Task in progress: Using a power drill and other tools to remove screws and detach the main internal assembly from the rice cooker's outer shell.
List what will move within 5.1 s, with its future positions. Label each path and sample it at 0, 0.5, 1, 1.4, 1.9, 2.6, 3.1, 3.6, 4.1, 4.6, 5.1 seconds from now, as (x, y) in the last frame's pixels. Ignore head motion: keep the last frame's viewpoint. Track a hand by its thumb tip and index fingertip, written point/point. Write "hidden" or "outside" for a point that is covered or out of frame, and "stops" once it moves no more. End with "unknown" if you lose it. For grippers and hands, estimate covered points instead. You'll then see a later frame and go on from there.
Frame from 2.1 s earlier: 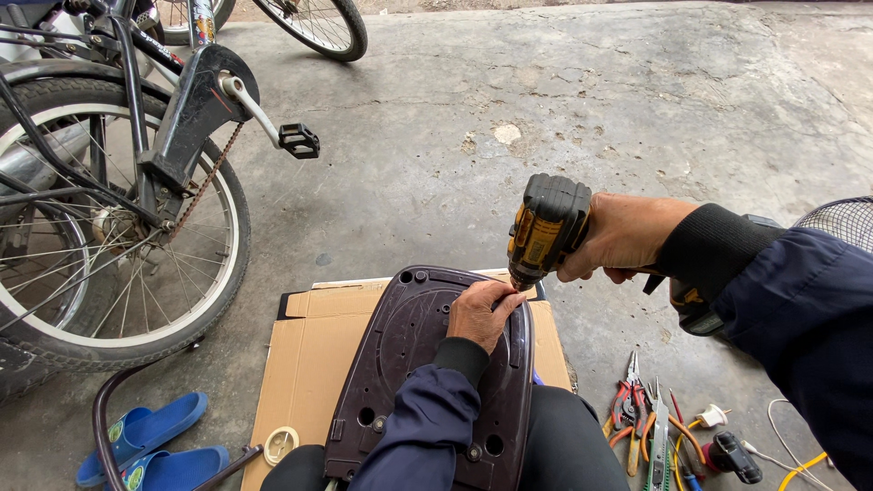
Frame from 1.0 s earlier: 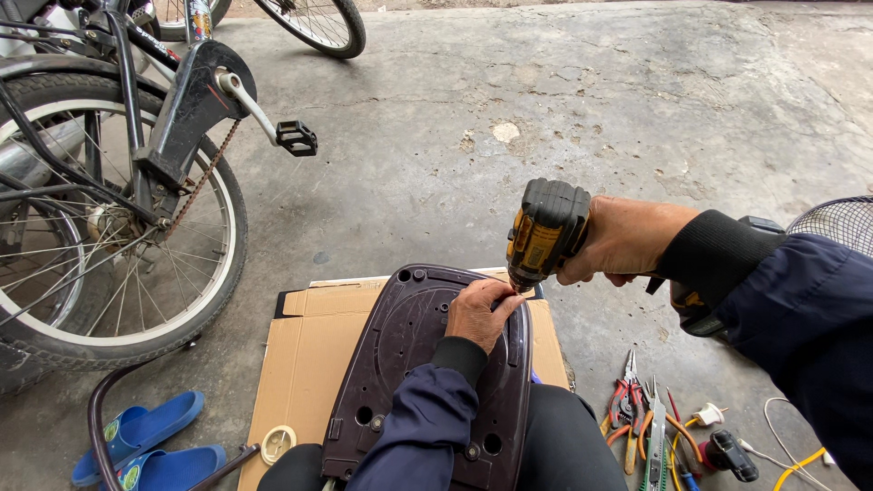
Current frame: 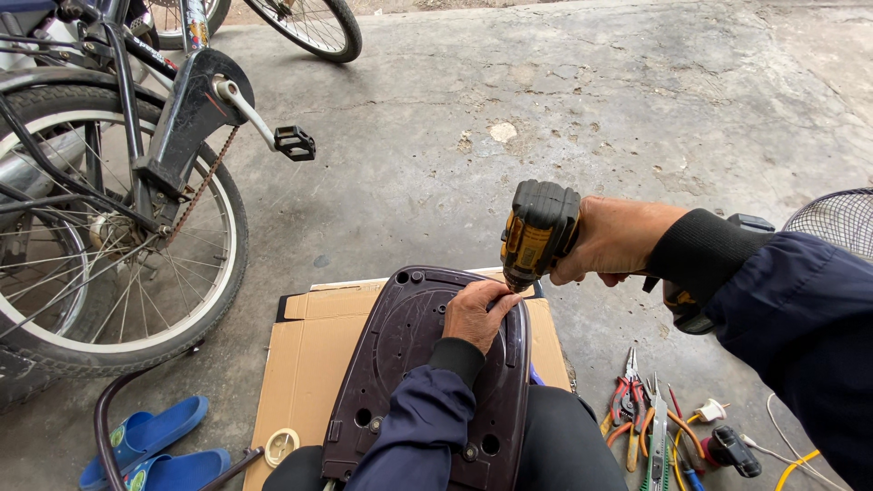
yellow and black cordless drill: (550, 239) (546, 247) (540, 252) (548, 249) (578, 236) (521, 177) (399, 184) (403, 199) (397, 199) (396, 205) (395, 208)
dark purple rice cooker: (431, 383) (434, 354) (441, 342) (447, 330) (444, 336) (441, 364) (434, 367) (432, 357) (432, 358) (433, 359) (438, 364)
left hand: (520, 294)/(510, 296) (526, 308)/(524, 307) (512, 319)/(514, 328) (517, 310)/(517, 318) (526, 307)/(530, 295) (444, 274)/(445, 263) (417, 265)/(415, 266) (417, 265)/(412, 266) (418, 265)/(412, 267) (420, 266)/(410, 272) (429, 268)/(418, 273)
right hand: (545, 282)/(562, 278) (574, 278)/(564, 267) (579, 257)/(558, 248) (581, 257)/(573, 242) (600, 263)/(586, 239) (524, 235)/(490, 215) (404, 223)/(436, 213) (407, 238)/(431, 225) (399, 242)/(418, 232) (399, 250)/(413, 237) (407, 249)/(424, 239)

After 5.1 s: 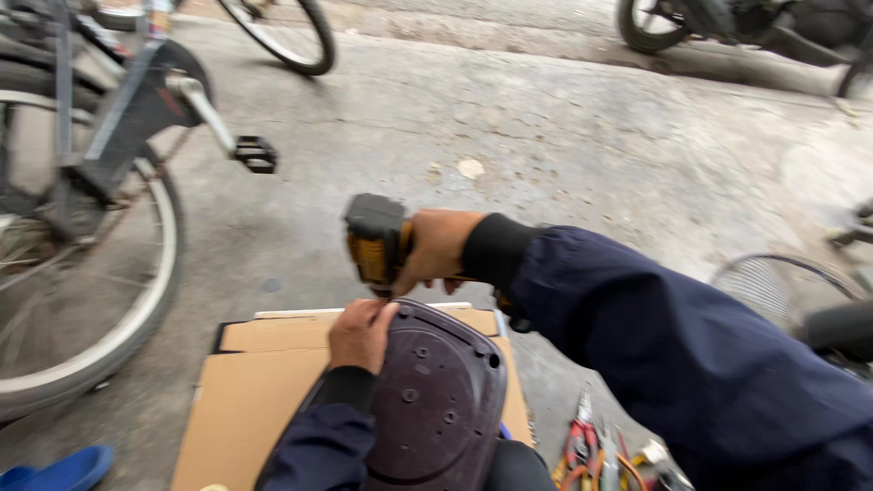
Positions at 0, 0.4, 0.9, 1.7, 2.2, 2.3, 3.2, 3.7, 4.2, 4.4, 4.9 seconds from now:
yellow and black cordless drill: (385, 248) (373, 247) (376, 241) (369, 240) (371, 237) (368, 233) (375, 235) (377, 237) (383, 236) (387, 238) (384, 244)
dark purple rice cooker: (402, 409) (394, 407) (397, 398) (398, 397) (398, 394) (398, 392) (406, 371) (398, 406) (395, 409) stops
left hand: (398, 304)/(385, 308) (386, 305)/(376, 308) (386, 307)/(375, 309) (384, 308)/(378, 301) (380, 308)/(379, 299) (379, 307)/(380, 299) (386, 306)/(376, 306) stops
right hand: (396, 293)/(413, 282) (390, 292)/(399, 265) (394, 291)/(403, 273) (395, 287)/(397, 276) (414, 268)/(395, 264) (405, 271)/(392, 265) (403, 275)/(395, 267) (397, 275)/(402, 265) (402, 276)/(399, 269) (405, 279)/(405, 271) (397, 289)/(403, 278)

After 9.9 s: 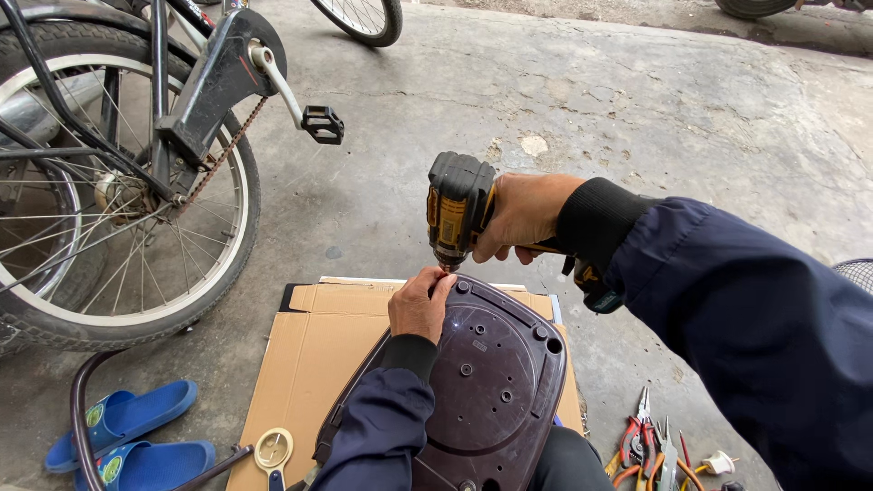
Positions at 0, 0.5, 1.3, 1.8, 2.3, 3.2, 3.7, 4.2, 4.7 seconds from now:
yellow and black cordless drill: (467, 210) (471, 211) (674, 249) outside (722, 423) (681, 356) stops
dark purple rice cooker: (454, 385) (455, 385) (452, 396) (452, 408) (434, 385) (443, 413) (463, 421) (456, 421) (457, 428)
left hand: (454, 277)/(444, 280) (455, 278)/(446, 281) (456, 290)/(453, 280) (446, 306)/(431, 281) (373, 368)/(348, 363) (389, 376)/(363, 369) (375, 438)/(356, 411) (364, 464)/(349, 422) (374, 482)/(350, 431)
right hand: (474, 260)/(477, 248) (476, 262)/(480, 251) (635, 308)/(607, 266) outside (728, 397)/(710, 394) (585, 409)/(584, 380) (551, 401)/(555, 374) (543, 446)/(554, 411) (541, 466)/(555, 423)

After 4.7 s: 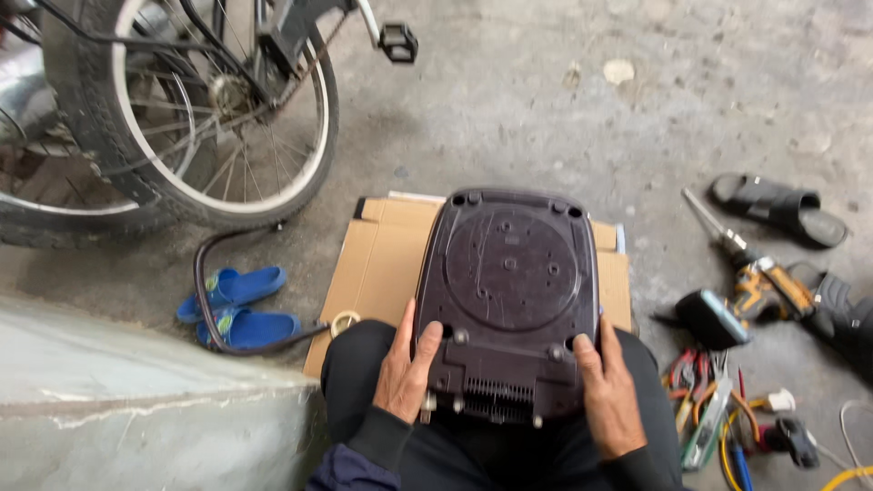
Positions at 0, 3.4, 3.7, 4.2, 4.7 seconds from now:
dark purple rice cooker: (507, 303) (523, 304) (517, 332) (542, 338) (560, 326)
blue-handled screwdriver: (738, 465) (738, 465) (737, 467) (771, 489) (644, 438)
left hand: (431, 328)/(411, 299) (559, 430)/(540, 364) (558, 437)/(551, 376) (569, 440)/(563, 373) (566, 433)/(556, 359)
right hand: (584, 341)/(603, 315) outside (740, 464)/(756, 462) outside/(760, 477) (632, 437)/(615, 409)

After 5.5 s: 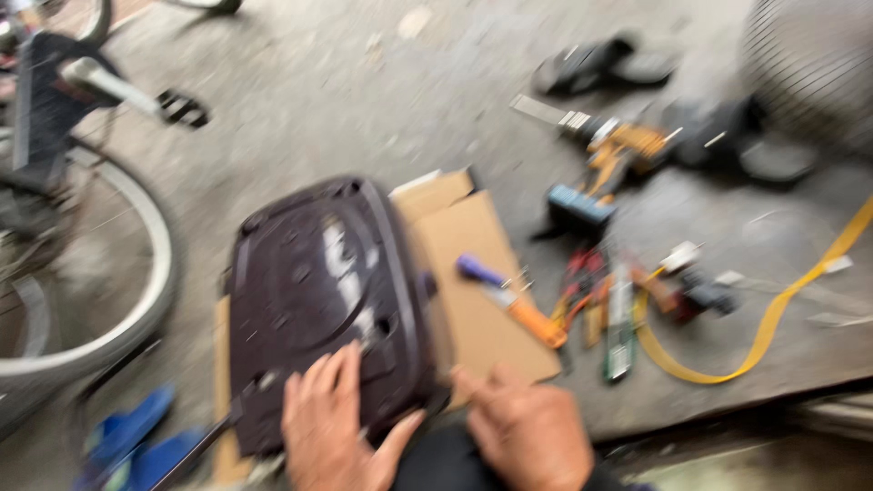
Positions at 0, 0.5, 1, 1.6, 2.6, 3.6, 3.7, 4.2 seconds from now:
dark purple rice cooker: (334, 314) hidden hidden (288, 355) (288, 364) (308, 348) stops
blue-handled screwdriver: hidden hidden (477, 388) (464, 427) (454, 398) (444, 395) (447, 391) (442, 388)
right hand: (471, 413)/(450, 376) (473, 383)/(472, 373) (466, 401)/(443, 386) (437, 471)/(425, 442) (439, 447)/(426, 426) (430, 429)/(418, 425) (431, 429)/(424, 414) (429, 418)/(415, 421)

